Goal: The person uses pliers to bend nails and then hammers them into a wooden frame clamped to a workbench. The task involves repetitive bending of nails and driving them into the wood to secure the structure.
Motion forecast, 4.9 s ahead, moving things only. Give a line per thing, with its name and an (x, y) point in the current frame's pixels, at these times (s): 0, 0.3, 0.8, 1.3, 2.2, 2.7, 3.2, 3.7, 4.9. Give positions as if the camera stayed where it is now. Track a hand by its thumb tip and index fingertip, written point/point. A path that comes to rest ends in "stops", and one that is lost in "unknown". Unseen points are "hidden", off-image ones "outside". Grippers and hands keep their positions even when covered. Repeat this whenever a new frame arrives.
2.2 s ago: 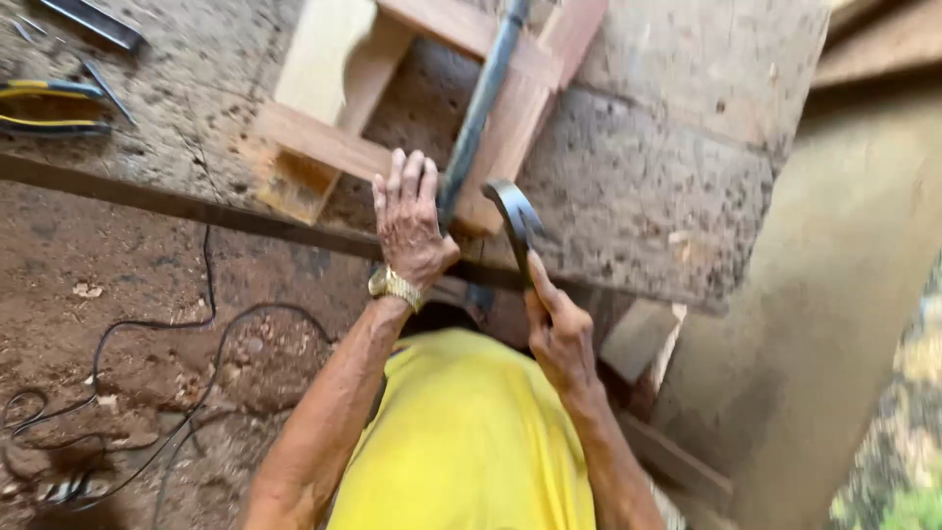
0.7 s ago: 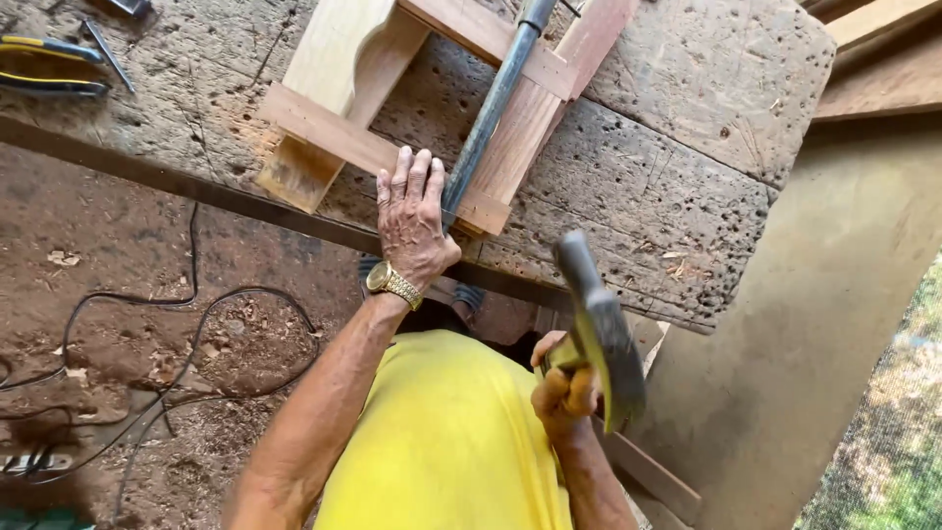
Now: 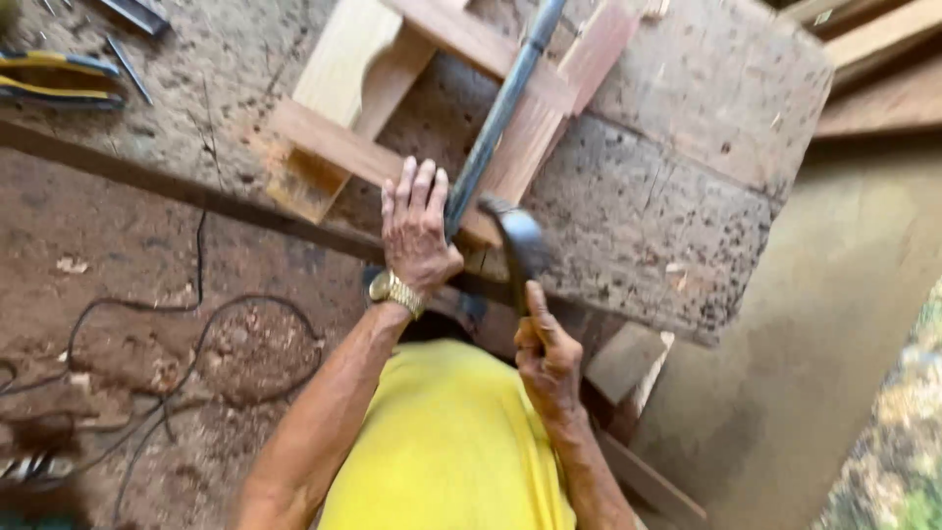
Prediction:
claw hammer: (520, 269) (505, 271) (524, 280) (633, 257) (596, 284) (580, 278) (587, 281) (614, 216) (600, 108)
thin metal nail punch: (130, 69) (130, 69) (130, 69) (130, 69) (257, 31) (335, 8) (511, 70) (509, 73) (518, 69)
left hand: (437, 246)/(441, 179) (448, 238)/(439, 178) (454, 241)/(439, 187) (446, 255)/(441, 197) (121, 69)/(112, 64) (343, 59)/(339, 48) (498, 92)/(504, 73) (498, 97)/(502, 90) (507, 93)/(508, 90)
right hand: (525, 330)/(528, 293) (520, 325)/(521, 285) (543, 333)/(546, 288) (634, 271)/(632, 250) (587, 296)/(596, 280) (573, 291)/(582, 272) (570, 300)/(574, 293) (593, 247)/(622, 206) (599, 155)/(605, 101)

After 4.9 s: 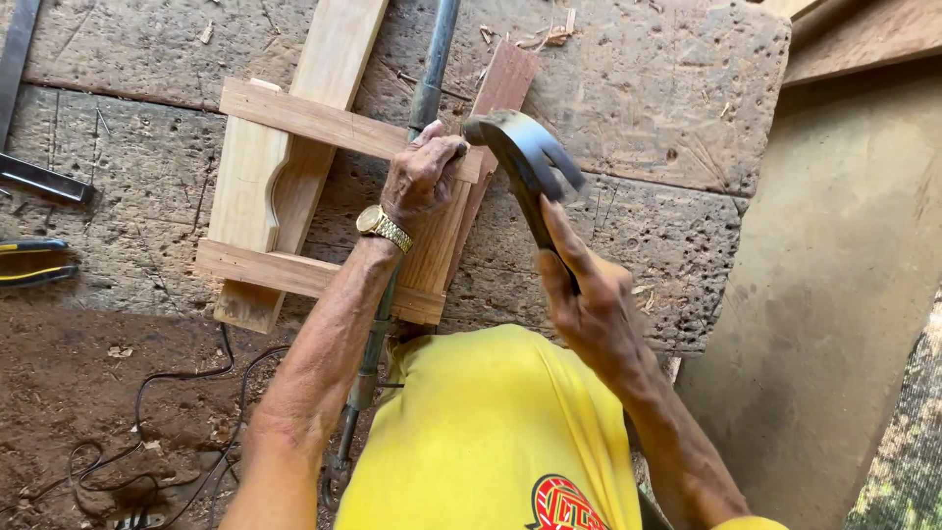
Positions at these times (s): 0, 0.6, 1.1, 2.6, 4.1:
claw hammer: (540, 211) (559, 231) (581, 258) (544, 233) (531, 222)
thin metal nail punch: (458, 150) (460, 154) (439, 158) (451, 161) (442, 152)
right hand: (551, 259)/(542, 206) (549, 285)/(546, 237) (580, 295)/(584, 248) (550, 280)/(548, 232) (534, 277)/(521, 232)

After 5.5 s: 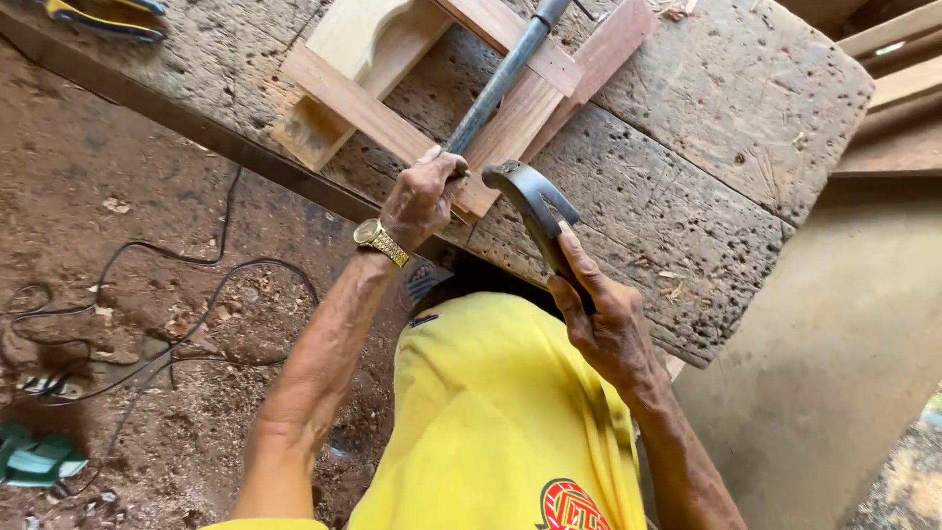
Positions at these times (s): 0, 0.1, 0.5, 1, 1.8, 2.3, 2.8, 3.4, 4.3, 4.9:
claw hammer: (548, 238) (547, 240) (541, 237) (529, 219) (534, 204) (547, 190) (541, 242) (531, 240) (523, 235) (629, 298)
thin metal nail punch: (459, 174) (459, 171) (461, 173) (463, 175) (467, 182) (459, 166) (470, 185) (466, 176) (364, 162) (291, 152)
left hand: (466, 175)/(466, 169) (466, 174)/(467, 169) (467, 178)/(469, 173) (467, 179)/(468, 176) (466, 181)/(469, 179) (459, 178)/(463, 174) (473, 189)/(475, 178) (473, 182)/(475, 174) (470, 185)/(474, 182) (306, 147)/(295, 146)
right hand: (559, 284)/(561, 234) (558, 285)/(562, 234) (551, 277)/(549, 227) (546, 268)/(540, 217) (556, 249)/(539, 202) (562, 266)/(547, 216) (551, 292)/(553, 242) (539, 286)/(541, 238) (541, 274)/(536, 225) (623, 329)/(642, 286)

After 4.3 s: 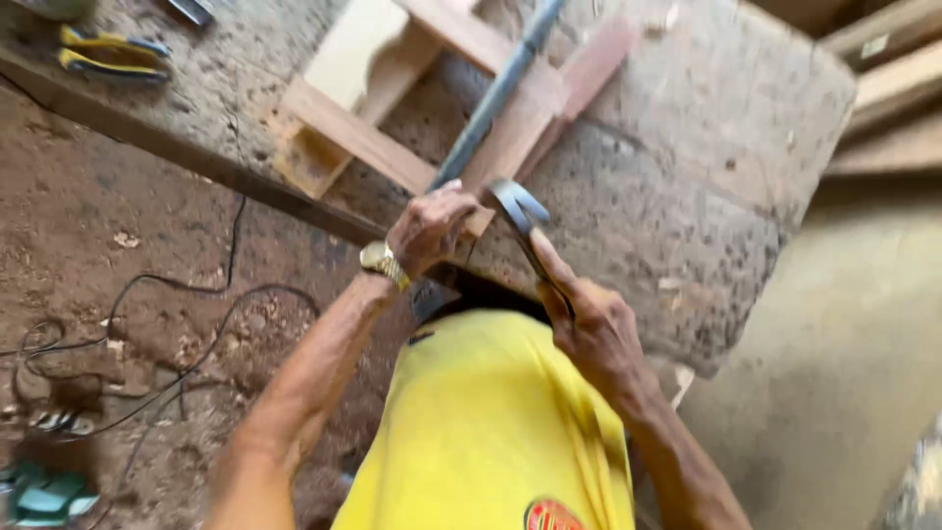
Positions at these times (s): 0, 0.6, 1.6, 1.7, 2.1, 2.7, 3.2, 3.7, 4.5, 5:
claw hammer: (530, 247) (635, 303) (470, 200) (448, 206) (407, 186) (326, 115) (301, 94) (246, 31) (305, 106) (297, 121)
thin metal nail punch: (365, 184) (293, 179) (265, 137) (240, 112) (254, 86) (257, 78) (265, 81) (273, 76) (258, 88) (268, 95)
left hand: (471, 201)/(474, 198) (307, 173)/(296, 173) (289, 142)/(285, 139) (258, 104)/(253, 102) (266, 85)/(259, 69) (269, 76)/(273, 78) (273, 77)/(277, 77) (279, 84)/(282, 78) (274, 90)/(273, 89) (281, 95)/(281, 95)
right hand: (549, 285)/(542, 236) (632, 334)/(647, 290) (468, 239)/(487, 182) (448, 244)/(461, 187) (407, 232)/(420, 178) (332, 159)/(331, 103) (325, 143)/(303, 88) (277, 99)/(238, 37) (319, 167)/(302, 95) (318, 173)/(299, 110)

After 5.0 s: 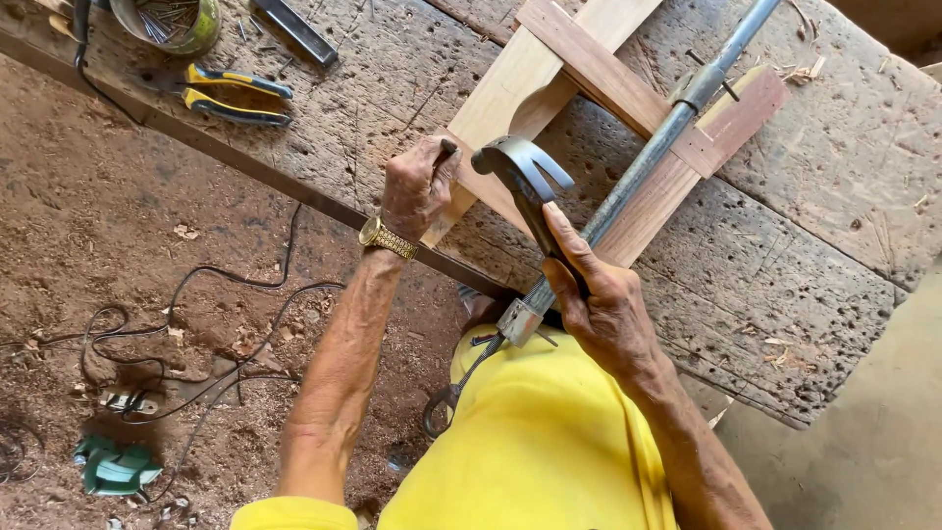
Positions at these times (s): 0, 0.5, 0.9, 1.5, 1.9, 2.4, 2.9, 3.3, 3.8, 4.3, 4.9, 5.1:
claw hammer: (540, 221) (532, 206) (530, 188) (539, 184) (667, 211) (674, 140) (667, 69) (662, 26) outside (681, 42) (669, 34) (658, 29)
thin metal nail punch: (445, 152) (453, 153) (447, 149) (436, 144) (508, 27) (551, 7) (557, 3) (562, 0) (560, 16) (518, 1) (535, 1) outside
left hand: (459, 153)/(456, 150) (460, 152)/(459, 150) (463, 152)/(462, 148) (445, 146)/(443, 143) (531, 25)/(527, 8) (562, 12)/outside (565, 12)/outside (569, 2)/outside (563, 15)/(563, 14) outside (545, 4)/outside outside
right hand: (553, 272)/(550, 213) (549, 254)/(542, 198) (538, 243)/(528, 189) (562, 238)/(552, 182) (661, 254)/(686, 194) (666, 184)/(694, 125) (659, 113)/(685, 48) (668, 72)/(677, 12) (686, 40)/outside (687, 75)/(703, 9) (671, 70)/(689, 7) (662, 66)/(677, 1)

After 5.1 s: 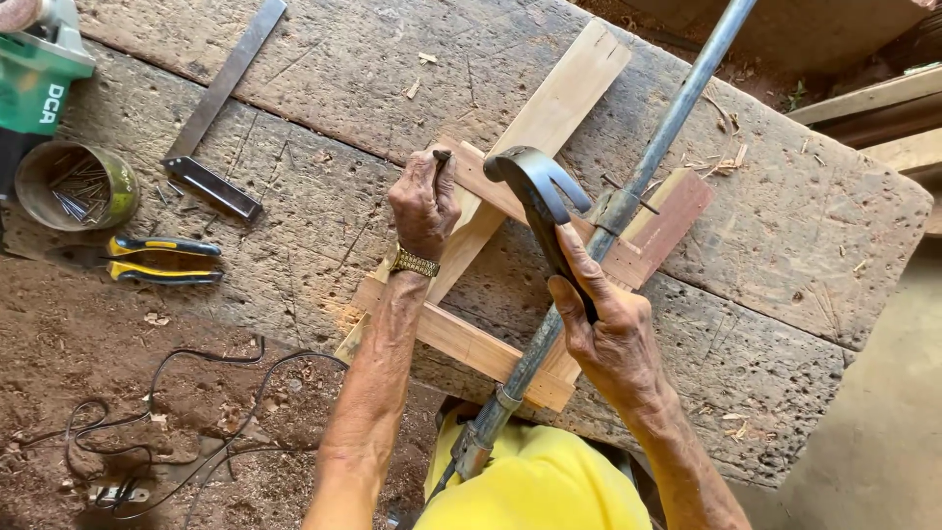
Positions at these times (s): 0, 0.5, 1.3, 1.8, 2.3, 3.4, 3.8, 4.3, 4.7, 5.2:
claw hammer: (553, 236) (572, 248) (546, 220) (670, 405) (682, 397) stops
thin metal nail punch: (440, 160) (442, 160) (445, 154) (329, 168) (232, 198) stops
long metal pipe clamp: (589, 261) (589, 261) (589, 261) (589, 261) (589, 261) (544, 223) (552, 232) (582, 235) (581, 236) (580, 243)
left hand: (451, 159)/(450, 151) (448, 164)/(446, 148) (448, 157)/(445, 144) (342, 166)/(339, 164) (410, 508)/(356, 445) (424, 490)/(426, 473) (436, 495)/(431, 492) (446, 510)/(445, 500) (426, 527)/(418, 494) (416, 517)/(430, 494)
right hand: (559, 286)/(561, 230) (559, 307)/(572, 254) (534, 283)/(529, 236) (655, 442)/(690, 421) (617, 438)/(625, 424) (480, 436)/(481, 438) (483, 423)/(484, 427) (483, 410)/(490, 411) (473, 391)/(503, 405) (471, 389)/(499, 393)

